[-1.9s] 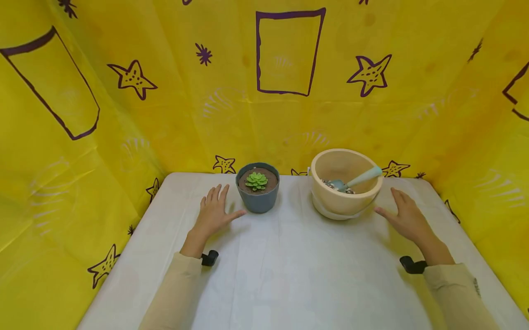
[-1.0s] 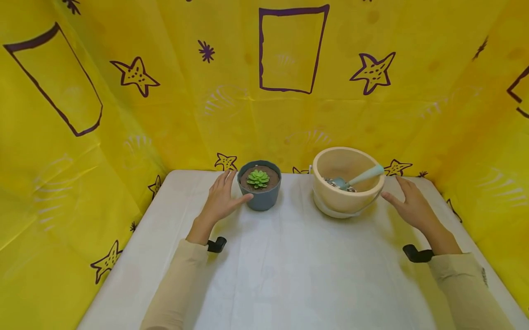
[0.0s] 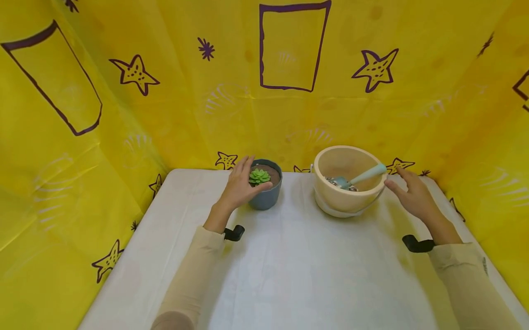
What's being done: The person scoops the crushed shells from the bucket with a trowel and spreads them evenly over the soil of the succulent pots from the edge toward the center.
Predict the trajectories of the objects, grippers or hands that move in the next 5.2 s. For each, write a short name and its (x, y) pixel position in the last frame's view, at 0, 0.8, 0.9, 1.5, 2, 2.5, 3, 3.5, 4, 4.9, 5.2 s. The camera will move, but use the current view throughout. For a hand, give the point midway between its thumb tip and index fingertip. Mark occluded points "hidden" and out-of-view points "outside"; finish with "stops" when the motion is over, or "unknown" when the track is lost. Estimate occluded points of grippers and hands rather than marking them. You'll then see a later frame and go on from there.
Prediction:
light blue trowel: (360, 177) (360, 177) (360, 177) (360, 177) (360, 177) (359, 177) (359, 177) (358, 175) (350, 169) (352, 165) (349, 168)
left hand: (259, 169) (284, 166) (286, 166) (298, 167) (307, 168) (317, 172) (320, 172) stops
right hand: (392, 173) (388, 167) (387, 167) (386, 165) (384, 165) (382, 166) (383, 165) (379, 162) (357, 155) (350, 154) (345, 160)

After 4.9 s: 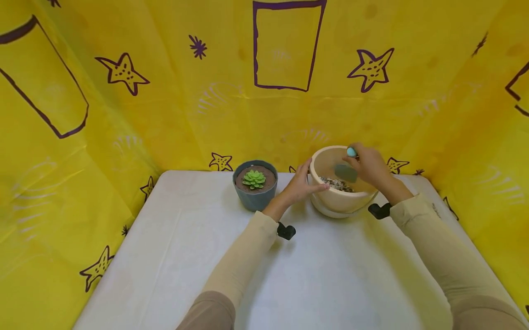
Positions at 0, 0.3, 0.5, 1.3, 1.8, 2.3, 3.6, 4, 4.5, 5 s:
right hand: (346, 155) (341, 161) (338, 164) (349, 158) (348, 156) (346, 157) (345, 155) (345, 158) (347, 153) (356, 151)

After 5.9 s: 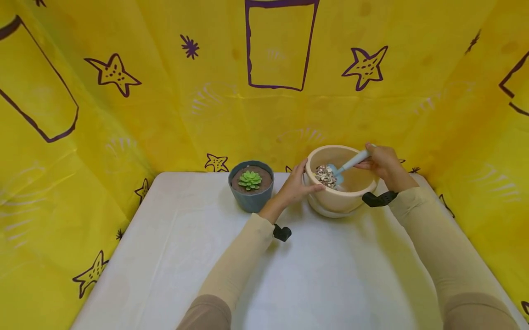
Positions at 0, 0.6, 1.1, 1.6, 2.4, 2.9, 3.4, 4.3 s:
light blue trowel: (345, 167) (353, 163) (359, 161) (362, 160) (361, 155) (357, 151) (351, 149) (333, 148)
scoop of crushed shells: (326, 174) (331, 169) (336, 167) (338, 164) (337, 160) (332, 157) (326, 155) (309, 155)
left hand: (313, 171) (313, 171) (312, 171) (312, 171) (301, 167) (288, 164) (269, 163) (241, 167)
right hand: (363, 145) (375, 144) (385, 141) (391, 139) (391, 134) (387, 130) (382, 128) (364, 126)

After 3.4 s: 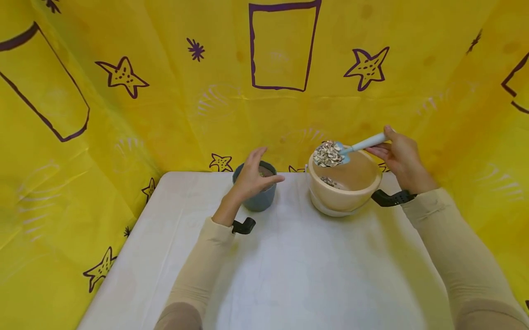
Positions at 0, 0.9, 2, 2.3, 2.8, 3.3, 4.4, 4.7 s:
light blue trowel: (353, 148) (335, 148) (317, 151) (312, 153) (301, 157) (292, 159) (284, 161) (281, 161)
scoop of crushed shells: (328, 154) (311, 154) (294, 156) (289, 158) (279, 162) (271, 165) (262, 168) (259, 168)
left hand: (272, 162) (244, 166) (233, 177) (235, 180) (237, 180) stops
right hand: (383, 127) (365, 125) (345, 130) (336, 134) (325, 138) (317, 139) (304, 141) (300, 140)

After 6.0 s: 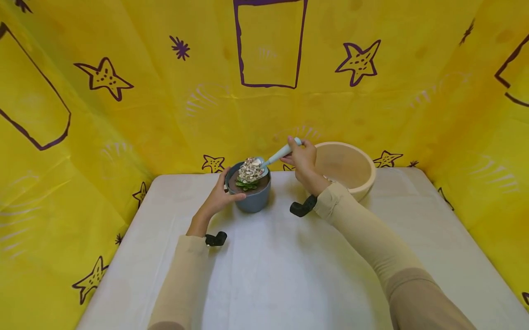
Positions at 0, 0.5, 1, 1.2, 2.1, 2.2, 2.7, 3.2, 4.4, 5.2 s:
scoop of crushed shells: (251, 170) (251, 169) (251, 170) (251, 170) (248, 173) (246, 173) (245, 175) (243, 177) stops
right hand: (288, 138) (287, 137) (287, 138) (287, 137) (281, 136) (280, 138) (278, 138) (278, 139) (275, 138) (281, 137)

